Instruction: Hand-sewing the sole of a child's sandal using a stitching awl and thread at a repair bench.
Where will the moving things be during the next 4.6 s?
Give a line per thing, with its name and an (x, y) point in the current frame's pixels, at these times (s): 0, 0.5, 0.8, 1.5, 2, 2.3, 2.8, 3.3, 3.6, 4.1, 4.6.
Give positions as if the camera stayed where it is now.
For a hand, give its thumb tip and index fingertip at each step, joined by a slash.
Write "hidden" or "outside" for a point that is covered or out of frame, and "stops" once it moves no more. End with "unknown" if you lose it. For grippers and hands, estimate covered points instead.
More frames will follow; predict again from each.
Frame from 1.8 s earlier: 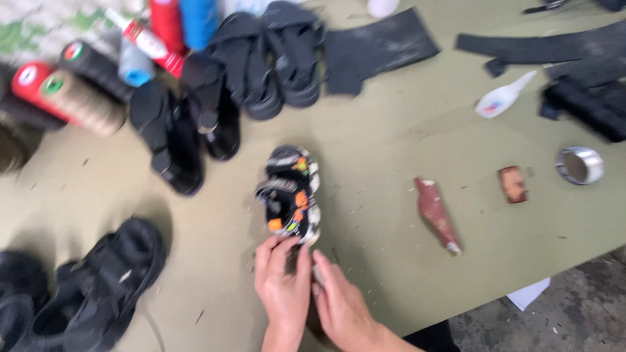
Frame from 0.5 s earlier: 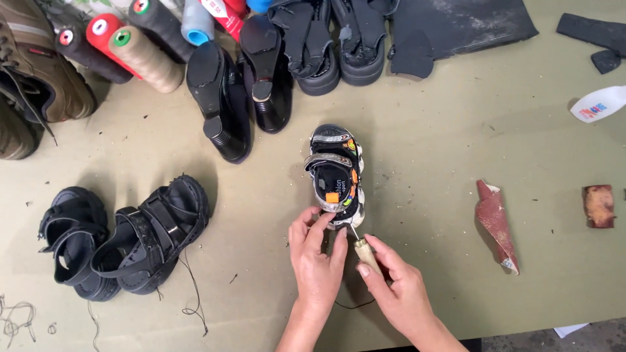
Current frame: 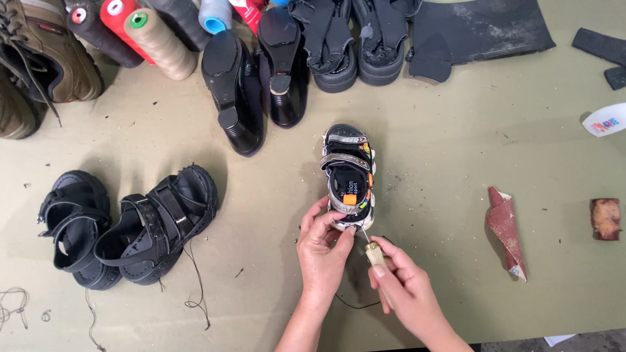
child's black and orange sandal with white sole: (348, 178) (349, 178) (346, 177) (329, 184) (329, 185) (329, 186) stops
stitching awl with wooden handle: (375, 254) (374, 255) (370, 251) (355, 270) (348, 262) (346, 264) stops
black sewing thread: (358, 307) (358, 307) (358, 307) (394, 257) (396, 258) (396, 258) (341, 302) (340, 303) (332, 295) (328, 286) (329, 285)
left hand: (348, 231)/(347, 218) (350, 238)/(342, 215) (351, 237)/(340, 222) (334, 234)/(333, 227) (329, 247)/(325, 243) (327, 241)/(325, 239) (323, 245)/(327, 244) (316, 245)/(317, 247) (310, 236)/(313, 230) (294, 226)/(297, 221) (308, 230)/(311, 222)
right hand: (378, 268)/(369, 241) (373, 270)/(373, 240) (370, 269)/(372, 236) (350, 278)/(354, 249) (347, 279)/(353, 247) (345, 280)/(352, 249) stops

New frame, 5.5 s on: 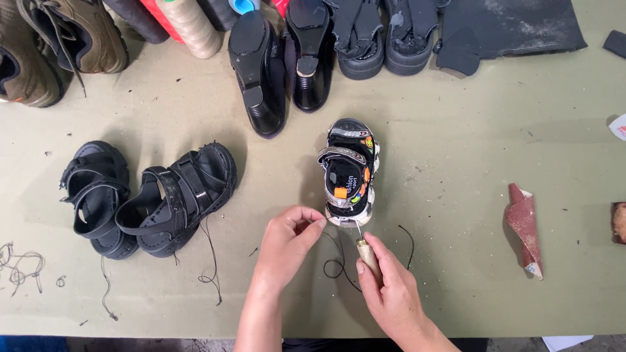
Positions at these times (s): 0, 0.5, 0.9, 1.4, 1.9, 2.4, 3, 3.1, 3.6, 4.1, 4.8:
stitching awl with wooden handle: (365, 250) (364, 251) (362, 252) (364, 250) (366, 251) (367, 250) (363, 249) (362, 248) (367, 249) (371, 249) (379, 246)
left hand: (322, 223)/(325, 226) (333, 212)/(337, 214) (332, 210)/(338, 210) (344, 220)/(351, 222) (327, 224)/(330, 226) (324, 216)/(323, 220) (333, 207)/(331, 206) (332, 208)/(331, 205) (338, 205)/(338, 203) (340, 210)/(338, 212) (346, 207)/(344, 212)
right hand: (362, 266)/(369, 237) (361, 266)/(367, 237) (361, 267)/(366, 239) (362, 266)/(366, 237) (363, 266)/(369, 237) (363, 266)/(370, 236) (361, 265)/(365, 235) (360, 264)/(365, 236) (366, 262)/(369, 236) (371, 262)/(375, 237) (389, 258)/(381, 239)

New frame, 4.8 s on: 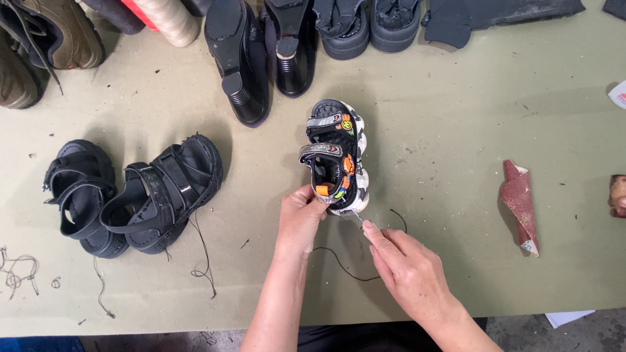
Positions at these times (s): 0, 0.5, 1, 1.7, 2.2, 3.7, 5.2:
stitching awl with wooden handle: (368, 232) (370, 230) (369, 234) (373, 226) (381, 225) (375, 238) (369, 239)
black sewing thread: (339, 262) (346, 271) (350, 274) (361, 276) (355, 275) stops
left hand: (335, 193)/(333, 198) (341, 195)/(339, 198) (342, 205)/(346, 199) (352, 208)/(348, 191) (356, 202)/(352, 193) (352, 211)/(340, 206) (346, 211)/(338, 199)
right hand: (379, 243)/(369, 224) (384, 241)/(371, 223) (367, 249)/(371, 220) (377, 238)/(375, 211) (384, 238)/(383, 208) (382, 237)/(365, 207) (369, 234)/(353, 222)

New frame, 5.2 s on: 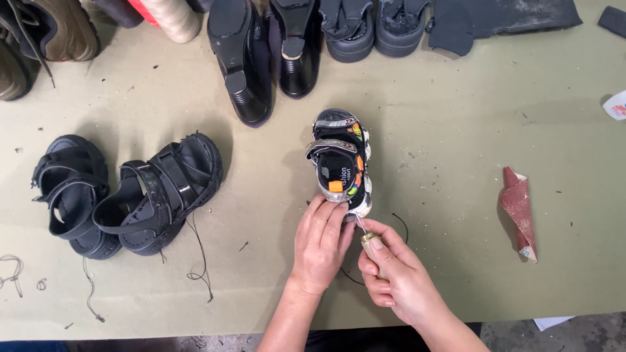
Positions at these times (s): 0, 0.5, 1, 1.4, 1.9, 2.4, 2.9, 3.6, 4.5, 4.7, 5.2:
child's black and orange sandal with white sole: (340, 163) (347, 164) (349, 161) (351, 160) (357, 160) (352, 158) (357, 160) (363, 161) stops
stitching awl with wooden handle: (372, 244) (373, 248) (372, 248) (373, 248) (380, 248) (379, 254) (381, 255) (388, 260) (391, 259) stops
left hand: (351, 216)/(344, 204) (349, 219)/(343, 206) (348, 216)/(341, 204) (349, 213)/(343, 200) (357, 216)/(351, 202) (353, 214)/(344, 198) (355, 211)/(347, 197) (364, 215)/(357, 200) (368, 211)/(361, 197) stops
right hand: (372, 240)/(356, 227) (373, 246)/(357, 222) (377, 245)/(358, 220) (379, 244)/(357, 218) (377, 254)/(383, 214) (385, 256)/(370, 217) (380, 262)/(370, 230) (387, 269)/(379, 240) (391, 269)/(382, 238) (394, 269)/(388, 235) (393, 268)/(388, 236)

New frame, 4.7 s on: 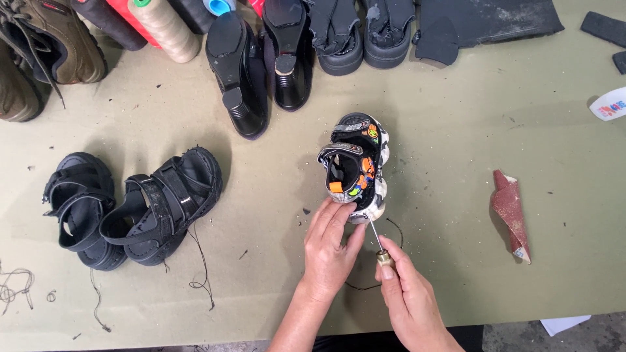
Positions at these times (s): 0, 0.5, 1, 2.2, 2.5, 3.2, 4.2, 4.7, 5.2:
child's black and orange sandal with white sole: (355, 167) (354, 167) (354, 168) (355, 176) (354, 176) (360, 173) (360, 174) stops
stitching awl with wooden handle: (384, 258) (385, 258) (386, 262) (392, 206) (389, 208) (389, 211) (387, 213) (390, 217) (396, 223)
left hand: (361, 219)/(353, 205) (360, 217)/(351, 204) (359, 220)/(349, 206) (339, 235)/(332, 214) (339, 227)/(333, 209) (341, 219)/(341, 221) (336, 213)/(339, 216) (338, 229)/(343, 228) (315, 270)/(320, 270)
right hand: (387, 272)/(381, 240) (386, 272)/(381, 241) (386, 274)/(382, 245) (369, 211)/(385, 218) (364, 214)/(383, 221) (366, 214)/(377, 219) (363, 215)/(374, 221) (367, 221)/(382, 227) (373, 229)/(383, 233)

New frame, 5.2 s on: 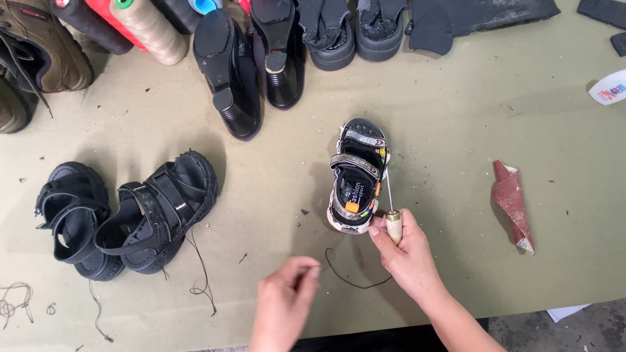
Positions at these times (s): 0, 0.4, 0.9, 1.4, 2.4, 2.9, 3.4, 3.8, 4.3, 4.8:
child's black and orange sandal with white sole: (359, 176) (356, 174) (355, 169) (354, 167) (356, 165) (355, 165) (354, 162) (347, 157) (342, 161) (345, 176)
stitching awl with wooden handle: (394, 221) (393, 226) (396, 229) (378, 262) (378, 261) (378, 261) (375, 256) (372, 249) (373, 250) (378, 267)
left hand: (315, 272)/(319, 271) (335, 242)/(335, 221) (338, 216)/(343, 194) (338, 212)/(334, 195) (340, 211)/(335, 198) (342, 210)/(335, 203) (344, 209)/(345, 198) (338, 208)/(344, 198) (341, 208)/(339, 203) (340, 221)/(335, 218)
right hand: (372, 228)/(382, 231) (371, 233)/(386, 236) (374, 237)/(386, 238) (378, 275)/(372, 238) (377, 272)/(370, 236) (376, 271)/(368, 238) (375, 262)/(367, 232) (369, 253)/(365, 225) (371, 257)/(363, 225) (379, 276)/(365, 248)

